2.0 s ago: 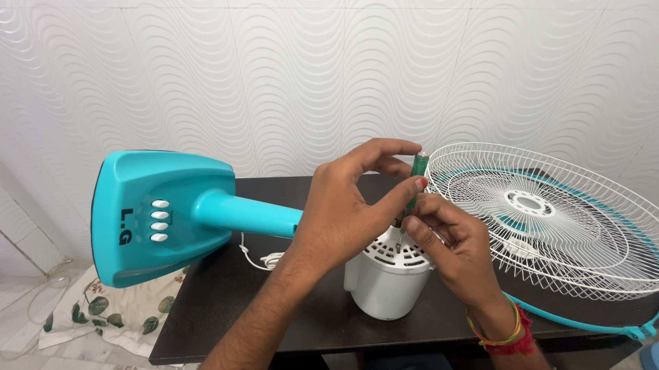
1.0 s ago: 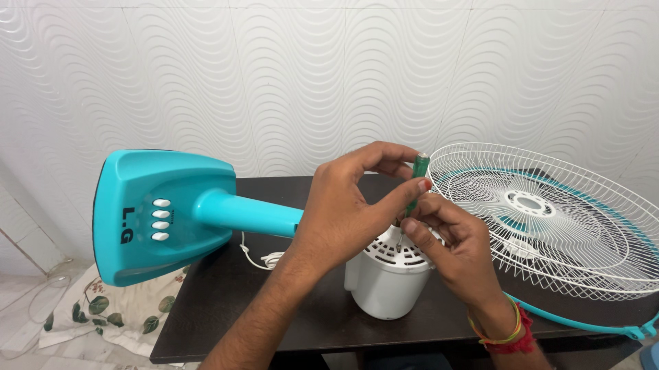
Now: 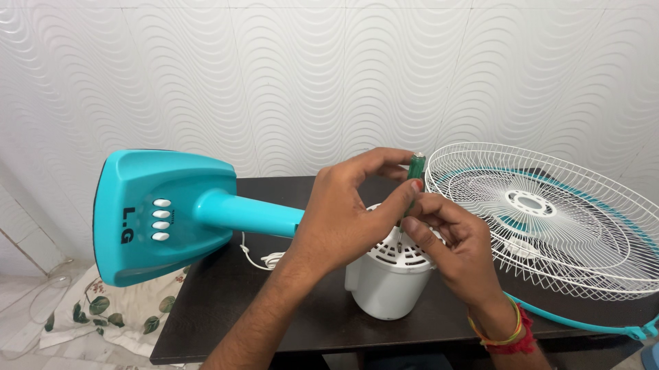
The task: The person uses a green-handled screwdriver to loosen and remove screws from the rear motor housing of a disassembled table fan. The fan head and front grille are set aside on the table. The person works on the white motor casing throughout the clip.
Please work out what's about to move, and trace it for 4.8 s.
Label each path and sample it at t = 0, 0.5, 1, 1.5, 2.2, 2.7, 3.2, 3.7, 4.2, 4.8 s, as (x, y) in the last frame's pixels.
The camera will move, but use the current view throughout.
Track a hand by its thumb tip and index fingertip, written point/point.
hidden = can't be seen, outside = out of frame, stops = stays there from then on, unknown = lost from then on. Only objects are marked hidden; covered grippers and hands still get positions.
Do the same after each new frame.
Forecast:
green-handled screwdriver: (409, 197) (411, 198) (412, 196) (414, 195) (412, 190) (370, 175) (368, 184) stops
left hand: (416, 186)/(412, 158) (424, 195)/(410, 172) (418, 193)/(413, 167) (417, 194)/(419, 166) (413, 188)/(409, 167) (359, 152)/(365, 151) (356, 165)/(359, 167) (355, 165)/(356, 168) (353, 163)/(356, 162) (363, 161)/(368, 151)
right hand: (410, 226)/(403, 216) (406, 231)/(403, 219) (413, 226)/(404, 211) (413, 221)/(403, 211) (422, 217)/(404, 216) (416, 234)/(403, 226) (397, 255)/(397, 239) (401, 245)/(394, 239) (404, 241)/(396, 233) (392, 252)/(407, 236)

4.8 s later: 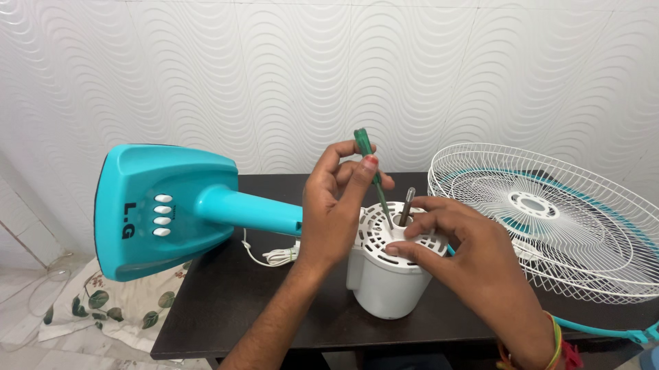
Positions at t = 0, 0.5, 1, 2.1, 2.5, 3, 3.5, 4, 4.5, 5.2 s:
green-handled screwdriver: (376, 179) (373, 182) (374, 188) (373, 191) (373, 191) (374, 191) (373, 192) (369, 192) stops
small metal screw: (401, 245) (400, 245) hidden (399, 244) (402, 244) (398, 242) (466, 220) (471, 273) (460, 279) (461, 278)
left hand: (371, 158)/(375, 148) (367, 162)/(373, 157) (369, 168)/(374, 163) (368, 170)/(373, 166) (368, 172)/(374, 167) (371, 172)/(376, 169) (369, 172)/(374, 168) (366, 176)/(370, 169) (363, 177)/(368, 170) (361, 172)/(367, 167)
right hand: (397, 251)/(412, 235) (404, 243)/(398, 235) (394, 243)/(407, 231) (399, 243)/(403, 233) (418, 241)/(402, 234) (397, 246)/(406, 237) (478, 230)/(474, 223) (478, 278)/(481, 267) (465, 284)/(469, 274) (472, 278)/(476, 272)

